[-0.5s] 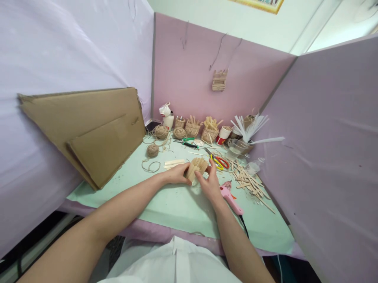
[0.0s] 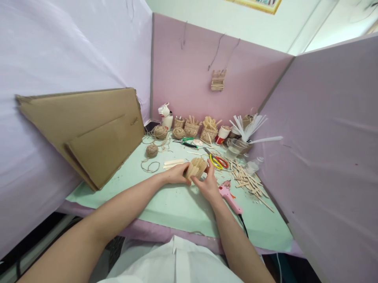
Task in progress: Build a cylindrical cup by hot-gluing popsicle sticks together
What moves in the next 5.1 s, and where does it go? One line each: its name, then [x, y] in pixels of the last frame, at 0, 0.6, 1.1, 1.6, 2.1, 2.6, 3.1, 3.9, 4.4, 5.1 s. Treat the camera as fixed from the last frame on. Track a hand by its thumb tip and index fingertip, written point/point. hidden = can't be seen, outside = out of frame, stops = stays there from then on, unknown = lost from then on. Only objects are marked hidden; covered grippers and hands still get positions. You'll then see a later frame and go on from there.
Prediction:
wooden popsicle stick: [174, 161] [174, 161] [174, 161] [174, 161] [177, 159] [178, 160] [177, 158] [190, 179] [191, 193] [184, 171]
left hand: [190, 184]/[195, 169] [190, 185]/[196, 166] [173, 160]/[174, 161] [171, 161]/[173, 162] [172, 159]/[174, 159] [173, 160]/[175, 160] [173, 158]/[174, 159] [188, 183]/[188, 185] [191, 190]/[197, 192] [183, 167]/[185, 168]
right hand: [193, 175]/[207, 157] [193, 178]/[207, 157] [190, 180]/[208, 157] [191, 179]/[207, 158] [192, 178]/[206, 158] [193, 177]/[206, 158] [193, 177]/[206, 158] [198, 177]/[196, 173] [196, 180]/[197, 185] [227, 199]/[233, 197]

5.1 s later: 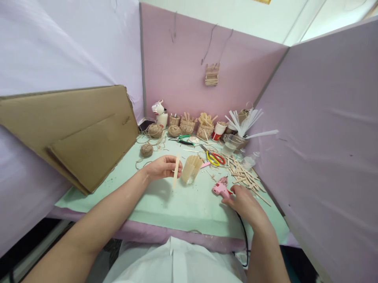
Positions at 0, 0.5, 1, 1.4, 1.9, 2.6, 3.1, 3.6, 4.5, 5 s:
wooden popsicle stick: [176, 171] [176, 171] [177, 172] [177, 174] [177, 176] [178, 171] [177, 168] [175, 164] [177, 167] [189, 183]
pink hot glue gun: [223, 189] [229, 178] [206, 179] [202, 180] [201, 181] [200, 182] [198, 183] [197, 184] [222, 188] [237, 202]
left hand: [177, 167]/[181, 167] [177, 165]/[179, 164] [179, 167]/[181, 166] [180, 169]/[181, 168] [180, 170]/[182, 168] [180, 166]/[181, 165] [179, 164]/[180, 163] [176, 159]/[177, 158] [178, 162]/[179, 161] [192, 186]/[193, 182]
right hand: [224, 196]/[230, 193] [228, 183]/[229, 184] [208, 191]/[200, 187] [204, 192]/[197, 186] [204, 192]/[197, 188] [203, 192]/[196, 191] [201, 192]/[195, 189] [201, 194]/[194, 192] [223, 191]/[226, 193] [210, 179]/[212, 184]

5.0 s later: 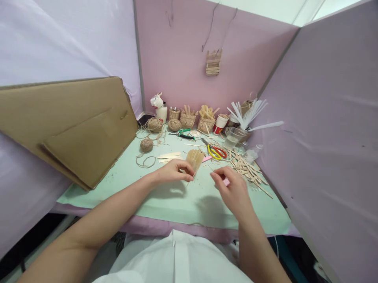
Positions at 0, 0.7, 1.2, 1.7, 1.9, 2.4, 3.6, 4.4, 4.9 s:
wooden popsicle stick: [190, 178] [194, 177] [194, 176] [197, 171] [196, 171] [196, 170] stops
left hand: [194, 181]/[194, 177] [186, 160]/[191, 154] [188, 157]/[191, 158] [190, 161]/[194, 162] [190, 161]/[194, 162] [191, 162]/[193, 163] [193, 179]/[194, 156] [193, 178]/[194, 158] [194, 179]/[197, 159]
right hand: [212, 173]/[214, 179] [203, 171]/[203, 176] [205, 170]/[203, 173] [204, 165]/[202, 169] [202, 165]/[201, 168] [200, 165]/[199, 169] [200, 164]/[199, 167] [199, 163]/[201, 164] [194, 174]/[201, 153]

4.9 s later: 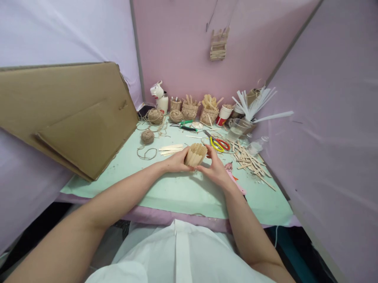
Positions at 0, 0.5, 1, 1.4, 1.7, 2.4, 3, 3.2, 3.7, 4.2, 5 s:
right hand: [196, 166]/[203, 144] [196, 165]/[200, 147] [196, 165]/[200, 146] [198, 161]/[200, 147] [200, 157]/[200, 147] [195, 165]/[201, 145] stops

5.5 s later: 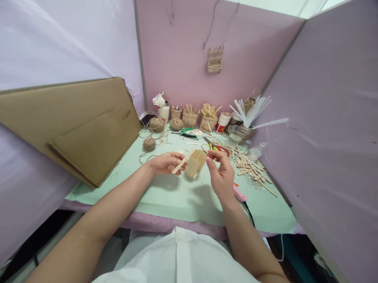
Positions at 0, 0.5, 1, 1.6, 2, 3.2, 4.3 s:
wooden popsicle stick: [180, 164] [185, 181] [184, 182] [180, 172] [176, 164] [176, 168] [175, 165]
pink hot glue gun: [237, 192] [237, 192] [237, 192] [228, 182] [227, 181] [197, 178] [195, 180]
left hand: [182, 164]/[185, 163] [184, 172]/[192, 174] [186, 178]/[192, 178] [180, 170]/[183, 171] [178, 158]/[179, 160] stops
right hand: [209, 158]/[208, 152] [198, 164]/[198, 170] [196, 167]/[196, 173] [226, 177]/[228, 172] [226, 186]/[232, 188] [200, 190]/[193, 183] [198, 192]/[192, 184]

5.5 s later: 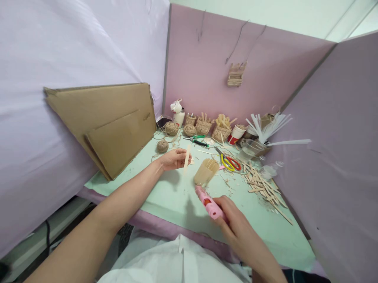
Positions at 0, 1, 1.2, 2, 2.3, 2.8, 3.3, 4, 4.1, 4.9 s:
wooden popsicle stick: [187, 158] [202, 185] [215, 188] [211, 180] [211, 180] [209, 179] [211, 177] [211, 177] [211, 177] [211, 169]
pink hot glue gun: [209, 203] [258, 220] stops
left hand: [188, 155]/[189, 157] [204, 185]/[205, 182] [203, 171]/[203, 169] [202, 184]/[206, 153] [201, 188]/[204, 153] [202, 188]/[207, 157] [206, 188]/[206, 159] [206, 186]/[207, 163] [206, 185]/[207, 163] [208, 180]/[209, 160]
right hand: [214, 211]/[210, 209] [214, 175]/[217, 185] [225, 179]/[226, 189] [219, 175]/[216, 177] [218, 175]/[215, 177] [216, 175]/[213, 177] [216, 174]/[212, 174] [217, 172]/[213, 172] [217, 172]/[213, 172] [216, 174]/[219, 165]

